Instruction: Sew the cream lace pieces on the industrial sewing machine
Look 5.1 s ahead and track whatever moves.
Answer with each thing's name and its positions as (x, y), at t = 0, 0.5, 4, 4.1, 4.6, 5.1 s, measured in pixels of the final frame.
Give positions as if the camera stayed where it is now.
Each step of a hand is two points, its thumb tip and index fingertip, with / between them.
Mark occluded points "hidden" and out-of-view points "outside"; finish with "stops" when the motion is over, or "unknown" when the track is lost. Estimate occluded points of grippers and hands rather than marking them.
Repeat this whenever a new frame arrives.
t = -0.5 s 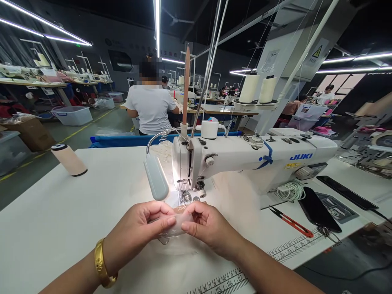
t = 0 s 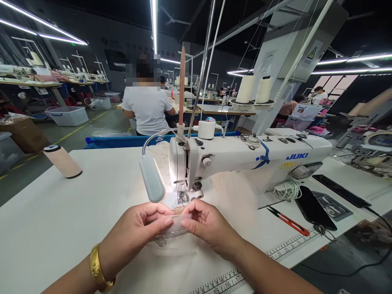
sheer cream lace piece: (177, 229) (177, 228) (176, 228) (177, 228) (176, 222) (176, 220)
left hand: (189, 218)/(183, 225) (188, 215)/(179, 231) (180, 217)/(173, 228) (180, 219)/(177, 230) (183, 215)/(185, 209) (183, 214)/(185, 209)
right hand: (187, 224)/(195, 221) (191, 215)/(197, 222) (206, 230)/(194, 238) (206, 229)/(196, 238) (207, 228)/(194, 230) (207, 227)/(189, 223)

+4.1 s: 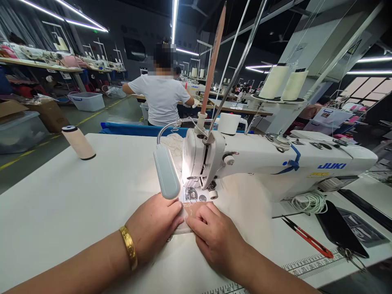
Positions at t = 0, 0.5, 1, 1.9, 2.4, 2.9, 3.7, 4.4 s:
sheer cream lace piece: (183, 222) (182, 215) (181, 213) (182, 210) (181, 210) (182, 207) (184, 201) (175, 185)
left hand: (187, 214)/(183, 224) (190, 209)/(191, 203) (190, 208)/(192, 203) unknown
right hand: (213, 228)/(202, 235) (214, 226)/(200, 227) (213, 226)/(195, 219) (211, 224)/(196, 214) (209, 222)/(193, 220) (209, 221)/(194, 217) (213, 209)/(203, 196) (238, 257)/(226, 244)

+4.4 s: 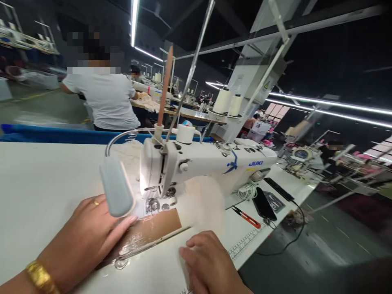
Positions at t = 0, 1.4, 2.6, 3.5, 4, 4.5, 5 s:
sheer cream lace piece: (130, 204) (90, 201) (90, 201) hidden hidden hidden hidden
sheer cream lace piece: hidden (134, 288) (144, 260) (134, 267) (137, 259) (138, 250) (141, 248)
left hand: (138, 218)/(143, 217) (151, 251)/(143, 263) (147, 276)/(142, 287) unknown
right hand: (200, 263)/(188, 254) outside (188, 274)/(178, 272) (147, 255)/(150, 252) (148, 253)/(158, 247) (155, 236)/(165, 251) (159, 234)/(165, 241)

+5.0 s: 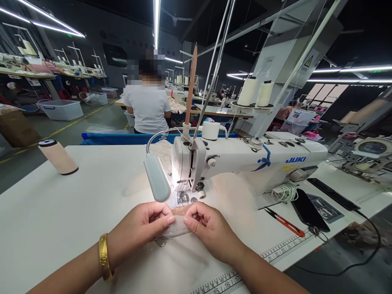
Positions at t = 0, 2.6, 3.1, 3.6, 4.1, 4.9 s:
sheer cream lace piece: (178, 229) (167, 228) (174, 225) (174, 222) (174, 221) (177, 217)
right hand: (192, 220)/(198, 226) (203, 225)/(190, 231) (202, 225)/(191, 232) (200, 225)/(188, 225) stops

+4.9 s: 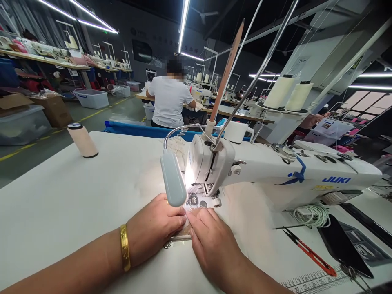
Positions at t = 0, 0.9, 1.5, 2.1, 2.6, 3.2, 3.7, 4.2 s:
sheer cream lace piece: (185, 216) (184, 215) (185, 214) (185, 213) (186, 212) (185, 211) (185, 210) (187, 208)
right hand: (206, 228)/(194, 223) (208, 227)/(196, 228) (208, 229)/(195, 229) (208, 228)/(194, 225) (209, 222)/(198, 218) (210, 226)/(196, 224) (207, 223)/(195, 222) (212, 215)/(205, 202)

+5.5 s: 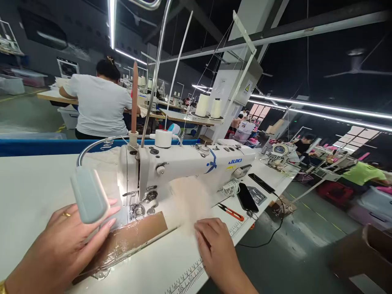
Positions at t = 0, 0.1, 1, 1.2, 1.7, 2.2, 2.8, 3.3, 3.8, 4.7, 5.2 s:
sheer cream lace piece: (191, 214) (192, 214) (190, 216) (143, 263) (144, 255) (127, 262) (126, 268) (112, 275) (115, 272) (95, 287) (102, 268)
left hand: (109, 224)/(127, 213) (108, 223)/(128, 213) (127, 232)/(140, 226) (146, 250)/(151, 232) (135, 290)/(144, 282) (122, 272)/(113, 292) (123, 267)/outside (135, 245)/(120, 259) (133, 240)/(116, 259) (119, 259)/(88, 277) unknown
right hand: (211, 232)/(203, 229) (212, 230)/(205, 232) (208, 224)/(204, 234) (175, 256)/(165, 250) (184, 261)/(175, 253) (168, 278)/(154, 277) (161, 282)/(152, 271) (129, 258)/(141, 261) (133, 254)/(144, 253) (126, 280)/outside (153, 240)/(147, 250)

